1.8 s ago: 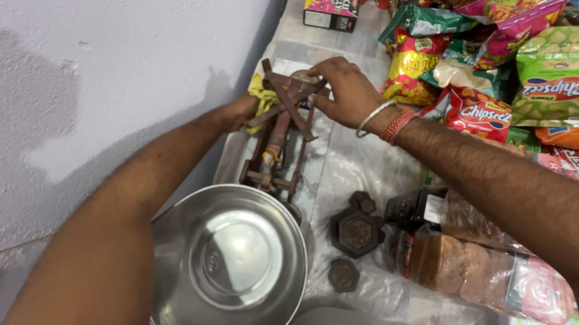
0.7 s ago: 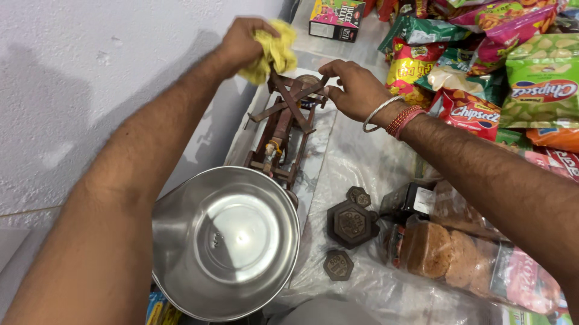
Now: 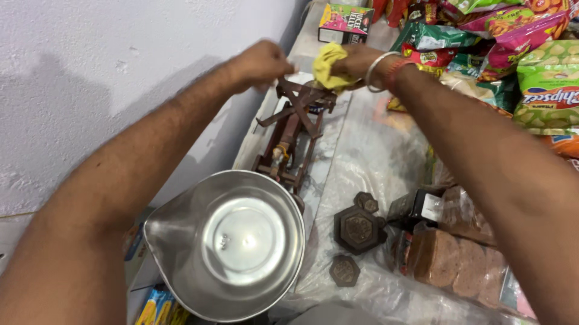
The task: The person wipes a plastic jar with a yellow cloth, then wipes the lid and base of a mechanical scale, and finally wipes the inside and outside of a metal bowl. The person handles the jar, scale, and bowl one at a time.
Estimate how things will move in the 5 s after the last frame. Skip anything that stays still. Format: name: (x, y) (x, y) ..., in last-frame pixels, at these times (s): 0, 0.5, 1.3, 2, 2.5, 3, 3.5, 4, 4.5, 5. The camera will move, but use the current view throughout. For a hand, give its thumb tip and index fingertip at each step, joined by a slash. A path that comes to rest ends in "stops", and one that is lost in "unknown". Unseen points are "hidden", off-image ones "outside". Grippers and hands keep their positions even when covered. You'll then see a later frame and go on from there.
yellow cloth: (331, 67) (317, 83) (316, 81) (310, 86) (304, 88) (321, 113) (300, 86) (331, 100) (328, 148) (316, 167)
left hand: (297, 75)/(284, 78) (287, 120)/(284, 126) (288, 118)/(287, 121) (288, 118)/(289, 121) (287, 120)/(287, 122) (288, 119)/(287, 121) (290, 119)/(291, 120) (289, 117)/(291, 117) (281, 120)/(283, 117) (276, 126)/(273, 113)
right hand: (328, 69)/(324, 65) (314, 88)/(308, 88) (314, 84)/(306, 83) (312, 93)/(297, 92) (300, 104)/(292, 103) (303, 102)/(297, 104) (301, 104)/(292, 101) (319, 96)/(311, 99) (326, 137)/(325, 145) (310, 167)/(312, 164)

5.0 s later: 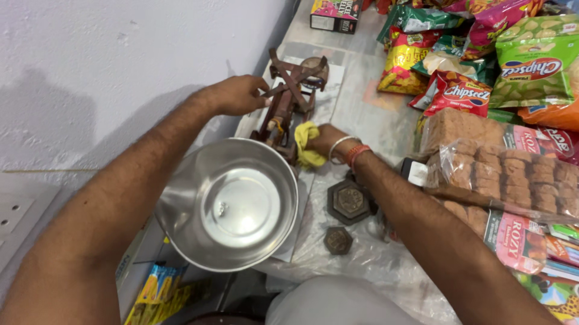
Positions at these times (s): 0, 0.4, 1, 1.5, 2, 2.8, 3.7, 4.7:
yellow cloth: (308, 144) (300, 125) (303, 145) (296, 156) (297, 166) (286, 213) (324, 177) (293, 114)
steel bowl with spout: (230, 204) (230, 204) (222, 205) (221, 202) (222, 197) (263, 139) (280, 155) (266, 139)
left hand: (267, 103)/(265, 92) (254, 117)/(249, 105) (214, 169)/(210, 154) (200, 165)/(198, 156) (198, 164)/(196, 154) (204, 150)/(207, 136) (250, 157)/(205, 133) (214, 94)/(198, 60)
right hand: (302, 144)/(304, 143) (302, 133)/(302, 122) (298, 149)/(296, 142) (291, 161)/(290, 159) (291, 173)/(285, 165) (279, 224)/(285, 195) (329, 207)/(312, 191) (294, 115)/(302, 60)

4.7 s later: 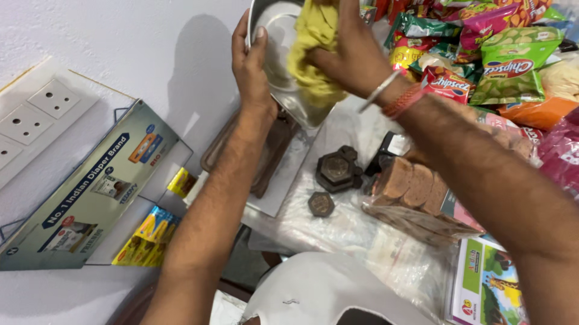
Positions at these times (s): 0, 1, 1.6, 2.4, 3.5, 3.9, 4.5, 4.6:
yellow cloth: (315, 52) (302, 81) (289, 60) (315, 66) (302, 71) (301, 63) (284, 53) (275, 26)
steel bowl with spout: (297, 54) (306, 38) (297, 19) (304, 30) (288, 35) (319, 18) (319, 11) (316, 10)
left hand: (261, 31)/(252, 10) (259, 38)/(252, 19) (252, 19)/outside (260, 21)/outside (254, 46)/(236, 16) (295, 19)/outside (280, 17)/outside (278, 18)/outside
right hand: (315, 55)/(327, 9) (307, 107)/(280, 77) (305, 78)/(283, 63) (321, 85)/(302, 72) (314, 89)/(303, 78) (287, 56)/(279, 28) (286, 66)/(270, 50) (279, 59)/(260, 37)

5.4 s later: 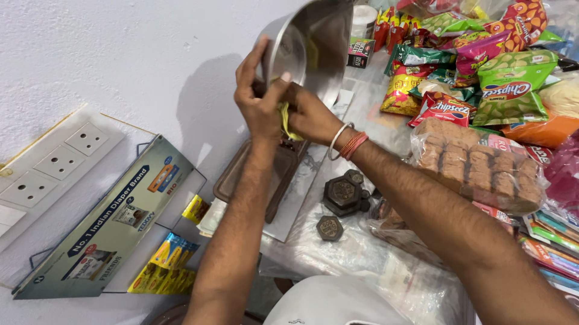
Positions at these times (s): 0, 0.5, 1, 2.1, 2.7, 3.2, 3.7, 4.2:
yellow cloth: (287, 120) (298, 33) (282, 105) (328, 67) (301, 86) (282, 97) (282, 90) (310, 85)
steel bowl with spout: (306, 54) (304, 54) (296, 53) (304, 49) (293, 52) (283, 59) (286, 58) (290, 67)
left hand: (285, 77)/(261, 37) (264, 60)/(249, 32) (244, 56)/(242, 40) (284, 103)/(271, 96) (291, 95)/(269, 89) (281, 94)/(265, 90) (271, 102)/(265, 93) (290, 100)/(271, 97)
right hand: (289, 115)/(273, 92) (302, 63)/(291, 32) (296, 128)/(278, 105) (341, 93)/(321, 82) (316, 100)/(291, 89) (295, 110)/(275, 93) (292, 106)/(281, 94) (323, 104)/(307, 96)

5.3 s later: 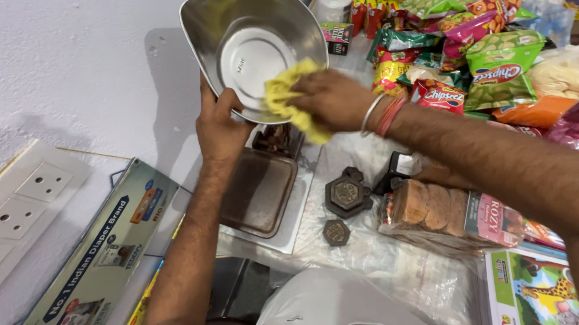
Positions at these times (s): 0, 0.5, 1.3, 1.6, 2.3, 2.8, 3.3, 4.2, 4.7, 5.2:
yellow cloth: (291, 95) (284, 110) (260, 99) (253, 73) (267, 98) (261, 53) (254, 59) (253, 84) (291, 57) (253, 37)
steel bowl with spout: (258, 54) (266, 54) (276, 58) (281, 54) (266, 58) (279, 49) (281, 42) (273, 42) (267, 40) (289, 41)
left hand: (260, 108)/(238, 108) (264, 112)/(247, 109) (267, 124)/(259, 113) (274, 127)/(259, 118) (266, 118)/(251, 115) (272, 120)/(257, 114) (272, 116)/(260, 110) (271, 111)/(257, 97) (270, 108)/(252, 105) (279, 110)/(263, 108)
right hand: (311, 114)/(286, 103) (286, 110)/(280, 106) (273, 123)/(259, 110) (265, 113)/(257, 93) (291, 102)/(272, 100) (271, 64)/(258, 55) (259, 62)/(255, 57) (269, 96)/(266, 91) (299, 59)/(297, 52) (259, 33)/(255, 27)

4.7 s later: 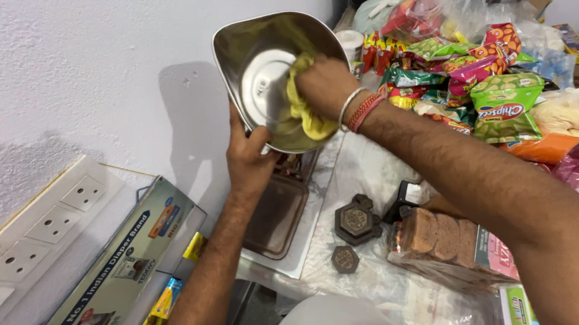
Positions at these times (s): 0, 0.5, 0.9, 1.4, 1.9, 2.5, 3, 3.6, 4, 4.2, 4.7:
yellow cloth: (304, 95) (271, 78) (288, 118) (290, 122) (306, 114) (274, 128) (263, 140) (279, 130) (266, 126) (288, 137) (277, 138)
steel bowl with spout: (284, 81) (303, 82) (271, 85) (286, 77) (276, 104) (282, 88) (282, 95) (280, 89) (287, 85) (279, 95) (281, 90)
left hand: (284, 140)/(268, 137) (291, 142)/(278, 139) (270, 138)/(257, 137) (279, 130)/(234, 75) (239, 73)/(240, 65) (240, 113)/(240, 101) (244, 110)/(232, 94) (243, 107)/(246, 98) (248, 107)/(247, 95) (235, 109)/(232, 90) (247, 108)/(248, 97)
right hand: (311, 97)/(310, 91) (276, 75)/(273, 70) (298, 132)/(293, 117) (307, 139)/(291, 126) (318, 133)/(312, 123) (284, 160)/(271, 132) (281, 169)/(268, 140) (295, 149)/(278, 137) (288, 154)/(271, 139) (303, 157)/(286, 148) (300, 158)/(280, 144)

